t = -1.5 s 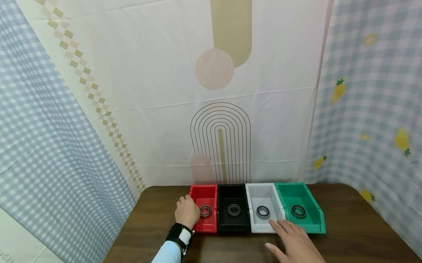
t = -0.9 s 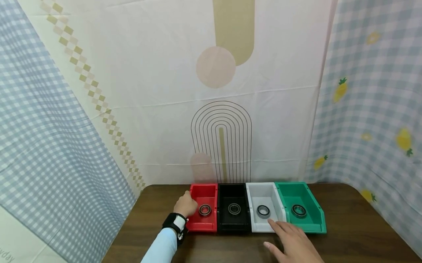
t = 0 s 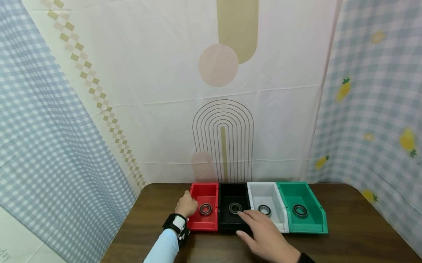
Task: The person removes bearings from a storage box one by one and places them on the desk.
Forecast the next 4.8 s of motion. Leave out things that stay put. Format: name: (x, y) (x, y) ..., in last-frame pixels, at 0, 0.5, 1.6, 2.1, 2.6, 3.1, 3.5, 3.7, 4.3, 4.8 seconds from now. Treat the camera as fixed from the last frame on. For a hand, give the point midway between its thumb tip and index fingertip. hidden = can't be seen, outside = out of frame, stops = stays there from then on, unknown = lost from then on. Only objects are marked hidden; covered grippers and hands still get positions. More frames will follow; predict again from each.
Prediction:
metal ball bearing: (206, 209) (206, 209) hidden hidden hidden hidden (201, 213) (201, 216) (200, 220) (200, 237)
right hand: (237, 222) (211, 212) (207, 213) (206, 214) (205, 213) (205, 212) (202, 211) (202, 212) (199, 220) (198, 240)

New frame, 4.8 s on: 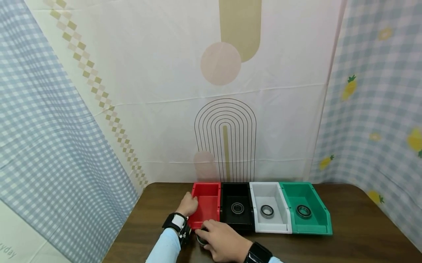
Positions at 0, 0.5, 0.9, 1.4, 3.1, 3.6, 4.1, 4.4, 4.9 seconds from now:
metal ball bearing: (202, 237) (203, 247) (202, 253) (200, 257) (194, 257) (194, 257) (198, 256) stops
right hand: (201, 240) (202, 249) (203, 256) (200, 258) (196, 259) (197, 259) (201, 250) (212, 228) (240, 215)

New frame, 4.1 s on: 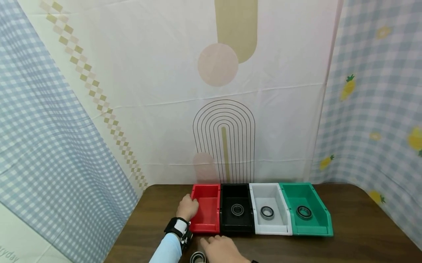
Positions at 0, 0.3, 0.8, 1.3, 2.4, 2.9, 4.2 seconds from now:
left hand: (196, 199) (195, 198) (203, 201) (215, 211) (221, 201) (224, 198) (222, 195)
right hand: (201, 252) (211, 231) (240, 216) (250, 216) (249, 220) (247, 221) (235, 219)

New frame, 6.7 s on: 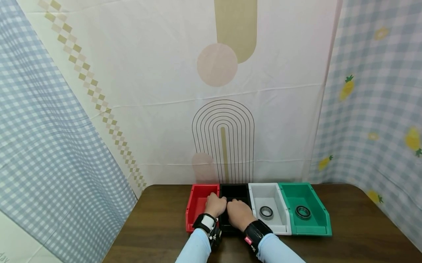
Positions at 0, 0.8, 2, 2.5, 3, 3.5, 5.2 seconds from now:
metal ball bearing: hidden hidden (235, 235) (237, 246) (234, 257) stops
right hand: (232, 214) (231, 215) (233, 237) (234, 245) (231, 261) outside outside

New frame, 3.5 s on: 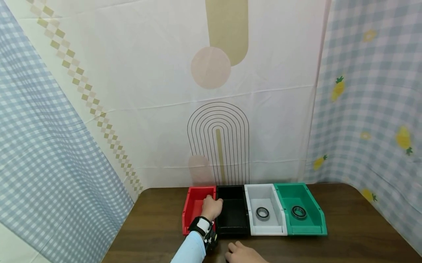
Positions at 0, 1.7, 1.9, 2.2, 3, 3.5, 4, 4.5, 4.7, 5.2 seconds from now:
metal ball bearing: (228, 261) (228, 259) (231, 259) (237, 260) stops
left hand: (217, 197) (219, 198) (219, 195) (220, 201) (236, 222) (237, 221) (243, 212) (250, 201) stops

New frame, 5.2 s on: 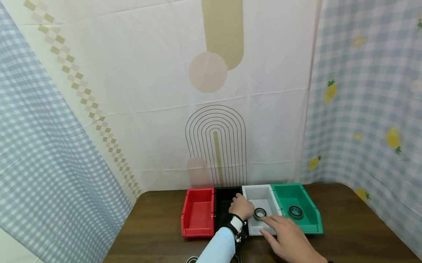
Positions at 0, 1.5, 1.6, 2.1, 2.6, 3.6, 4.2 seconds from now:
right hand: (261, 225) (259, 213) (258, 213) (257, 217) stops

